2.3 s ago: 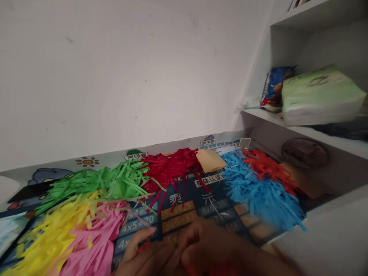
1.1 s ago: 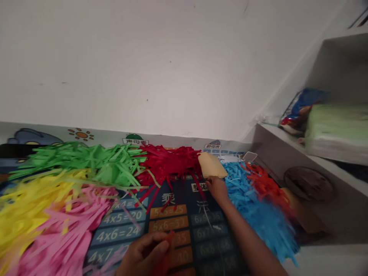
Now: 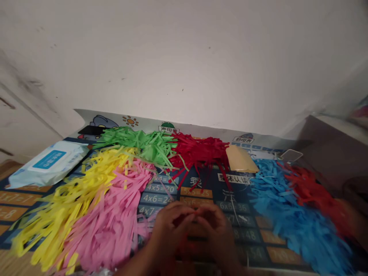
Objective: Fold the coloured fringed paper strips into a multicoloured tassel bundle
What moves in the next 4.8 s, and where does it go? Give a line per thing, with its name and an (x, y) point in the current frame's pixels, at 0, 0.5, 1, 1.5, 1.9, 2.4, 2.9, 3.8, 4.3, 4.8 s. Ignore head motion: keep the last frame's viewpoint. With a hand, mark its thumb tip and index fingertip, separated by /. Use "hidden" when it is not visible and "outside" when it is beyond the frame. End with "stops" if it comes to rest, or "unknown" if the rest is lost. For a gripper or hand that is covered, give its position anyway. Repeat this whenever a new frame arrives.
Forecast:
orange-red fringed paper strip: (185, 242) (186, 242) (187, 232) (188, 231) (189, 230) (186, 232) (186, 228) (194, 234) (193, 225) (192, 218)
left hand: (192, 214)/(196, 215) (190, 215)/(194, 220) (194, 218)/(195, 224) (192, 222)/(194, 227) (193, 223)/(195, 226) (196, 222)/(197, 221) (195, 224)/(195, 222) (198, 224)/(203, 230) unknown
right hand: (196, 217)/(199, 211) (197, 218)/(205, 220) (198, 220)/(203, 224) (199, 222)/(202, 226) (199, 223)/(203, 224) (203, 222)/(206, 223) (202, 225)/(203, 223) (206, 224)/(206, 232) (250, 185)/(247, 185) (251, 188)/(243, 184)

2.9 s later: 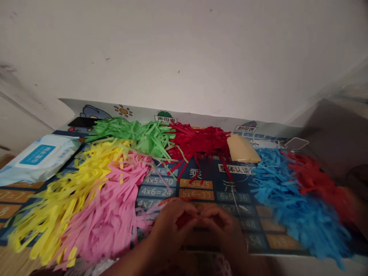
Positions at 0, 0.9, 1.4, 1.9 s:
orange-red fringed paper strip: (185, 222) (193, 229) (192, 221) (191, 213)
white string: (237, 206) (237, 206) (238, 198) (243, 210)
left hand: (194, 218)/(195, 217) (197, 220)/(202, 226) unknown
right hand: (202, 219)/(203, 217) (206, 218)/(206, 226) (252, 176)/(249, 176) (253, 180)/(245, 175)

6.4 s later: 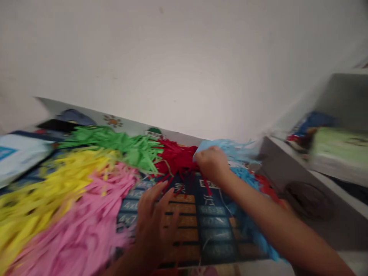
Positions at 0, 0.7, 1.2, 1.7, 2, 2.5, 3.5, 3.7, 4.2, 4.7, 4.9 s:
blue fringed paper strip: (210, 150) (173, 206) (176, 202) (182, 218) (178, 219) (177, 214) (179, 210) (181, 211) (179, 207) stops
left hand: (174, 210)/(174, 195) (168, 217)/(177, 209) (160, 210)/(172, 200) (175, 229)/(179, 220) (167, 229)/(175, 224) (168, 206)/(166, 210) (171, 222)/(169, 216) (168, 216)/(170, 215) (168, 204)/(168, 210) (165, 204)/(165, 206) (166, 208)/(170, 209)
right hand: (200, 159)/(200, 163) (186, 219)/(177, 216) (167, 233)/(162, 222) (231, 214)/(229, 208) (192, 227)/(182, 226) (188, 210)/(189, 215) (192, 218)/(187, 216) (195, 219)/(188, 209) (191, 206)/(191, 210) (189, 203)/(192, 206) (190, 207)/(189, 205)

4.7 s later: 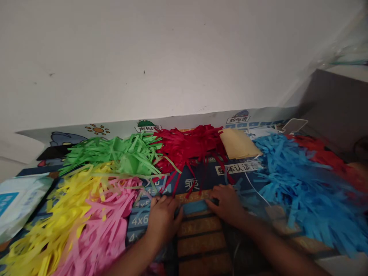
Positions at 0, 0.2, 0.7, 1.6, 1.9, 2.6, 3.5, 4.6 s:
blue fringed paper strip: (194, 207) (196, 208) (195, 204) (193, 205) (195, 202) (192, 205) (197, 233) (165, 256)
left hand: (179, 206)/(179, 209) (181, 212)/(186, 213) (186, 211)/(185, 212) (178, 206)/(179, 208) (185, 211)/(189, 211) (181, 207)/(183, 209) (184, 233)/(200, 231) (151, 233)/(159, 235)
right hand: (208, 198)/(212, 201) (209, 206)/(208, 204) (201, 204)/(201, 203) (207, 196)/(209, 197) (203, 206)/(202, 205) (203, 203)/(203, 203) (200, 228)/(203, 235) (228, 166)/(226, 163)

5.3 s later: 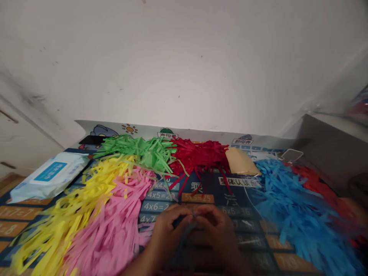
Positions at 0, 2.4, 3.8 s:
white string: (247, 242) (240, 239) (212, 217)
right hand: (196, 218)/(197, 213) (239, 189)/(237, 193) (215, 194)/(214, 196)

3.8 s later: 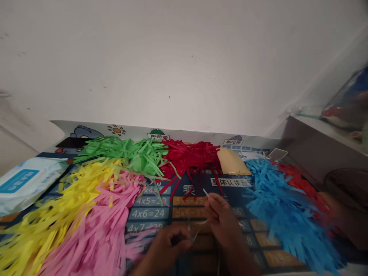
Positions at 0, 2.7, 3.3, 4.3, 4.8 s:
right hand: (207, 198)/(207, 200) (196, 161)/(197, 164) (197, 162)/(197, 163) (193, 164)/(197, 164) (198, 161)/(200, 160)

